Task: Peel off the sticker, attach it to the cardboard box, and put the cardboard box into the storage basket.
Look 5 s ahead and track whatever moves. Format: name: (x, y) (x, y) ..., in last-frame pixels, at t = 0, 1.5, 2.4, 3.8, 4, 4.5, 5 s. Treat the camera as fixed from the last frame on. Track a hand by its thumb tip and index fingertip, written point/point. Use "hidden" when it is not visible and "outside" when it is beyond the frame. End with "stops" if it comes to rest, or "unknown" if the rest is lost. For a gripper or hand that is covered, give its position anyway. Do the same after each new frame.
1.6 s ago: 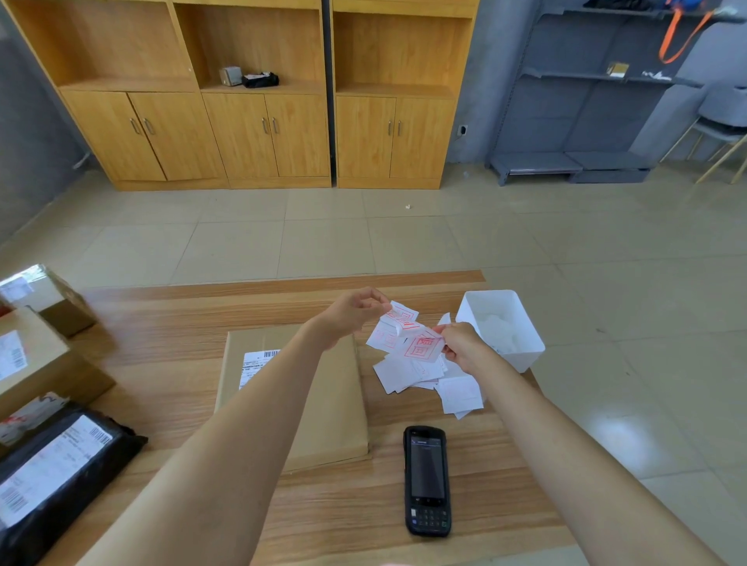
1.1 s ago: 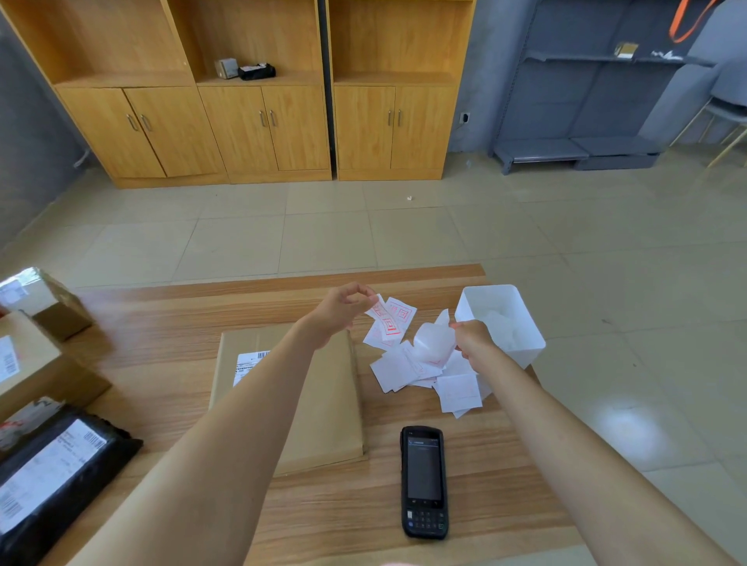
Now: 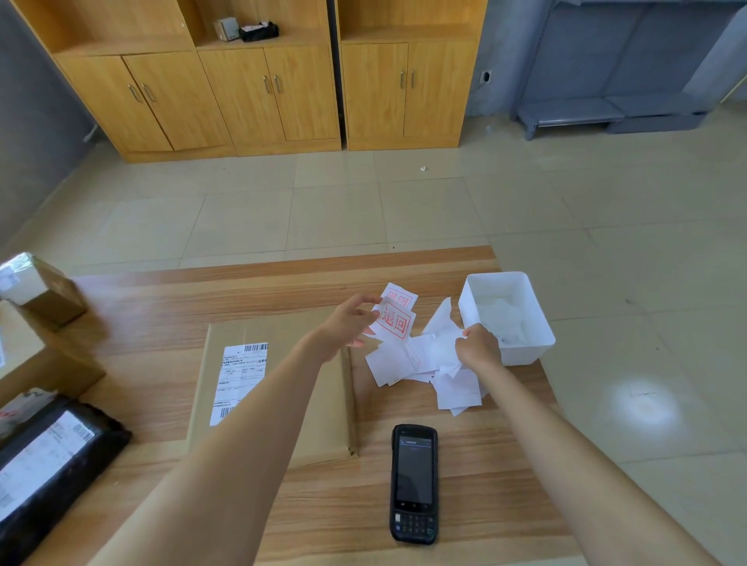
white sticker with red stamp: (393, 320) (310, 381) (306, 408) (311, 406) (311, 406) (320, 403) (317, 402)
left hand: (379, 312)/(383, 304) (288, 389)/(273, 375) (283, 414)/(267, 400) (290, 420)/(289, 385) (273, 424)/(279, 385) (218, 391)/(190, 404) (220, 398)/(223, 410)
right hand: (464, 339)/(468, 331) (333, 378)/(343, 369) (331, 404)/(333, 400) unknown

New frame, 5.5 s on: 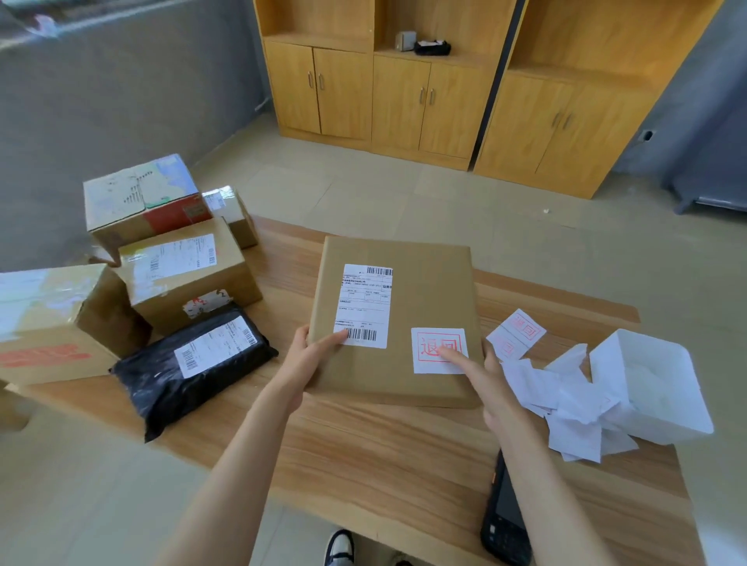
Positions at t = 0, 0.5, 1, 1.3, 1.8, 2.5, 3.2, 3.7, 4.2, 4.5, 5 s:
flat brown cardboard box: (396, 319) (284, 296) (58, 371) outside outside outside outside outside outside outside outside
white sticker with red stamp: (440, 350) (348, 319) (141, 378) outside outside outside outside outside outside outside outside
left hand: (346, 330)/(325, 324) (216, 339)/(187, 338) outside outside outside outside outside outside outside outside outside
right hand: (433, 349)/(456, 331) (344, 319)/(359, 289) (138, 375)/(168, 320) outside outside outside outside outside outside outside outside

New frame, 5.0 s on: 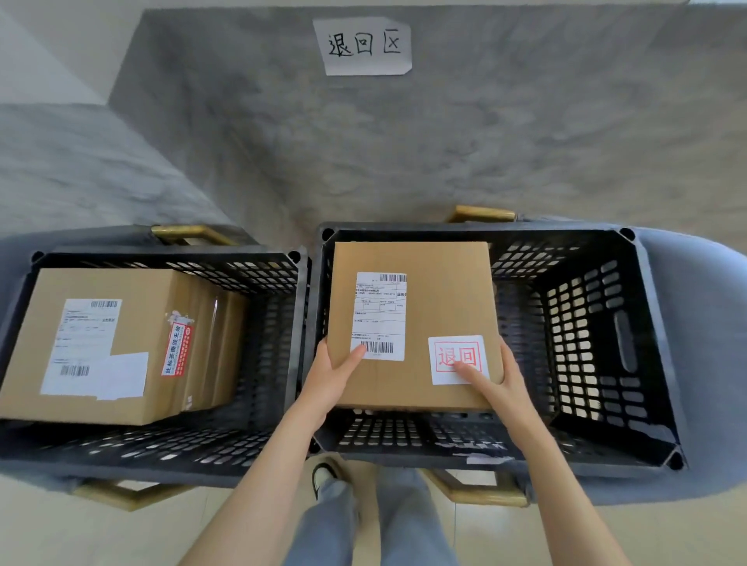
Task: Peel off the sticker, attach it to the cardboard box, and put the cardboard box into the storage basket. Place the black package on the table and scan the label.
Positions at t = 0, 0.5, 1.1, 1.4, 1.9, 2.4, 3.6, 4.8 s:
left hand: (367, 340)/(340, 330) (359, 342)/(324, 317) (354, 336)/(327, 305) (384, 321)/(368, 269) outside/(400, 532) unknown
right hand: (450, 365)/(480, 332) (442, 364)/(480, 329) (447, 362)/(501, 324) (468, 372)/(531, 325) outside unknown

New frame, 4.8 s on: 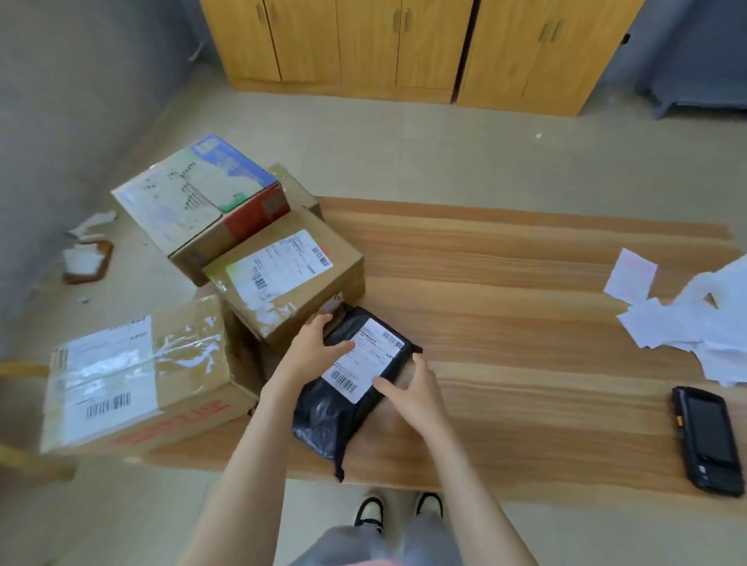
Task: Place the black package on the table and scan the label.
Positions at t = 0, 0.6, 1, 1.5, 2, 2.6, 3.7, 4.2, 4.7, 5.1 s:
black plastic package: (350, 380) (351, 388) (445, 361) (522, 350) (512, 351) (517, 349) (519, 348) (516, 343) stops
black handheld barcode scanner: (707, 441) (707, 441) (707, 441) (707, 441) (707, 441) (702, 436) (634, 367) (591, 388) (594, 399) (596, 405)
left hand: (354, 341)/(330, 312) (360, 361)/(333, 342) (443, 340)/(421, 322) (519, 331)/(495, 319) (513, 332)/(490, 339) (526, 348)/(501, 352) (527, 347)/(496, 349) (529, 355)/(499, 350) (526, 368)/(498, 354) (524, 367)/(497, 355)
right hand: (374, 377)/(413, 350) (350, 375)/(387, 367) (455, 354)/(473, 341) (545, 339)/(549, 323) (625, 351)/(636, 341) (675, 439)/(745, 431) (623, 369)/(604, 366) (582, 409)/(573, 376) (583, 418)/(569, 387) (585, 427)/(579, 390)

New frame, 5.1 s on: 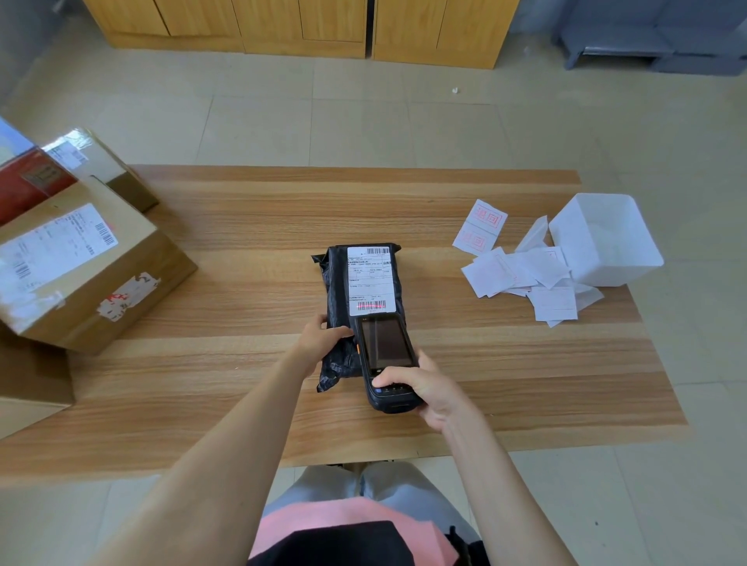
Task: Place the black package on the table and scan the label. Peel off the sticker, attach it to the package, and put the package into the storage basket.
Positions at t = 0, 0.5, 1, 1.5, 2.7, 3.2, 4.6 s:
black handheld barcode scanner: (388, 362) (388, 360) (428, 335) (467, 356) (472, 364) stops
left hand: (352, 331)/(336, 320) (352, 329)/(338, 320) (354, 329)/(341, 321) (354, 329)/(339, 322) (352, 329)/(339, 321) (337, 310)/(324, 299) (463, 270)/(452, 252)
right hand: (367, 387)/(386, 348) (371, 387)/(383, 348) (404, 358)/(425, 328) (445, 382)/(477, 348) (458, 395)/(494, 356) (463, 335)/(493, 303) (506, 277)/(512, 250)

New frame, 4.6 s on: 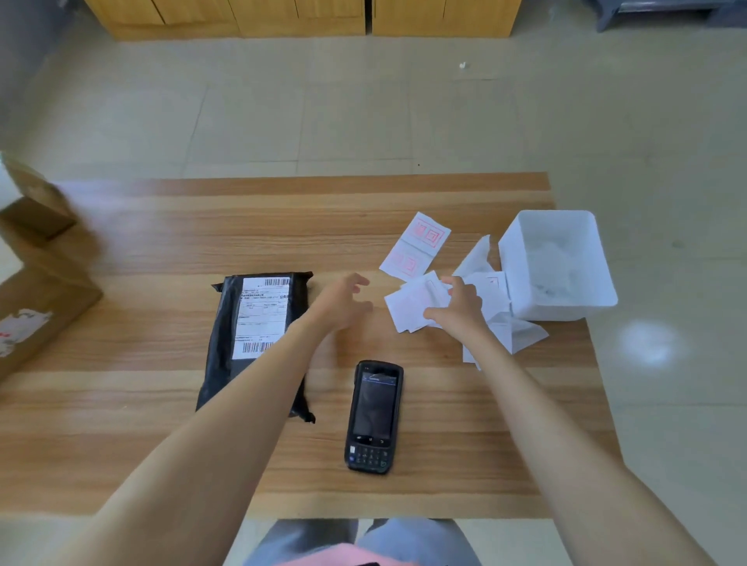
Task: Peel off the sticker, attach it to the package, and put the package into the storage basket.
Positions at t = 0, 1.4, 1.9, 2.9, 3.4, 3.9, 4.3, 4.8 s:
white sticker with red stamp on backing: (437, 293) (451, 268) (386, 315) (361, 337) (369, 334) (363, 327) (352, 327) (354, 315)
left hand: (371, 306)/(366, 282) (383, 294)/(377, 272) (372, 290)/(373, 301) (337, 310)/(339, 315) (343, 303)/(342, 308) (352, 294)/(351, 291) (354, 292)/(351, 293) (359, 287)/(358, 289)
right hand: (427, 312)/(442, 278) (479, 272)/(472, 277) (408, 298)/(408, 301) (377, 305)/(382, 305) (368, 311)/(374, 304) (370, 301)/(371, 295) (350, 285)/(353, 296) (359, 282)/(351, 290)

